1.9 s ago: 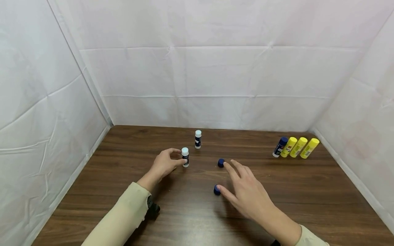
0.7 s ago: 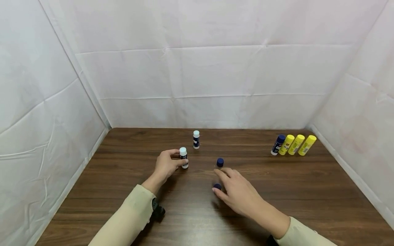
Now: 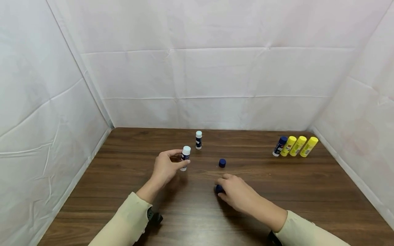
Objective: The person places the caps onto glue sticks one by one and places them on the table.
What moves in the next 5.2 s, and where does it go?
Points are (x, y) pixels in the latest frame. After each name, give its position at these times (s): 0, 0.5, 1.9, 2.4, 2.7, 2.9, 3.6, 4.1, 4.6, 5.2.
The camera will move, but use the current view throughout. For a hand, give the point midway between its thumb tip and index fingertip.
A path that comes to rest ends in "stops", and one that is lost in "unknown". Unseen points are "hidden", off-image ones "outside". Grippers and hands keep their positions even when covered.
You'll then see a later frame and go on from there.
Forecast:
blue glue stick: (185, 158) (187, 161) (184, 164) (182, 163) (182, 163) (182, 163) (191, 168) (198, 173) (200, 174) (203, 177)
blue glue stick cap: (219, 189) (220, 192) (221, 173) (222, 168) (223, 168) (223, 168) (217, 171) (214, 173) (213, 174) (213, 176)
left hand: (189, 155) (192, 160) (188, 164) (185, 162) (185, 161) (185, 161) (193, 165) (200, 169) (203, 171) (206, 172)
right hand: (217, 187) (220, 189) (221, 172) (223, 167) (223, 167) (223, 167) (218, 170) (215, 172) (213, 173) (213, 175)

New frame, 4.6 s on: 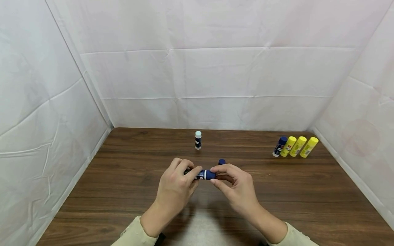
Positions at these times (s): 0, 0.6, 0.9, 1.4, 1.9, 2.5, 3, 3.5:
blue glue stick: (199, 175) (201, 177) (203, 178) (203, 178) (204, 177) (215, 168) (248, 155) (266, 147)
blue glue stick cap: (211, 175) (211, 176) (213, 178) (213, 178) (214, 176) (228, 166) (255, 150) (268, 138)
left hand: (202, 171) (205, 173) (206, 173) (206, 174) (206, 173) (198, 167) (187, 161) (180, 162)
right hand: (212, 174) (212, 175) (212, 176) (212, 176) (213, 175) (227, 165) (252, 148) (266, 139)

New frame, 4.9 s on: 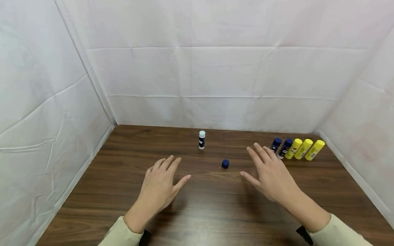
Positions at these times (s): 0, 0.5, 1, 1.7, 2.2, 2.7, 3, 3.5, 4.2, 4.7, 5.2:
blue glue stick: (202, 140) (202, 140) (202, 140) (202, 140) (202, 140) (202, 139) (202, 139) (202, 140) (199, 139) (195, 147) (191, 157)
left hand: (188, 165) (190, 166) (194, 164) (198, 150) (201, 142) (205, 137) (205, 137) (205, 138) (202, 137) (198, 145) (196, 157)
right hand: (245, 158) (234, 176) (232, 180) (230, 184) (228, 188) (228, 188) (229, 190) (230, 191) (231, 187) (227, 173) (223, 166)

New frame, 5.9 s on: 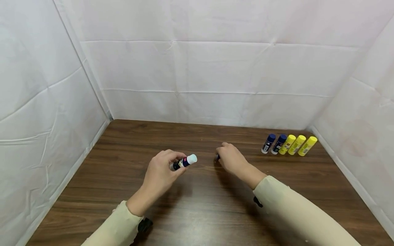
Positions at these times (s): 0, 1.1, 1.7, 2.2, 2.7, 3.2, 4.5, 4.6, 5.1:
blue glue stick: (183, 163) (180, 164) (180, 163) (182, 164) (187, 163) (192, 165) (197, 166) stops
blue glue stick cap: (219, 157) (219, 158) (224, 164) (221, 166) (214, 166) stops
left hand: (189, 162) (185, 162) (183, 161) (185, 161) (189, 161) (194, 162) (201, 163) stops
right hand: (219, 156) (218, 158) (225, 164) (222, 166) (215, 166) (211, 165) stops

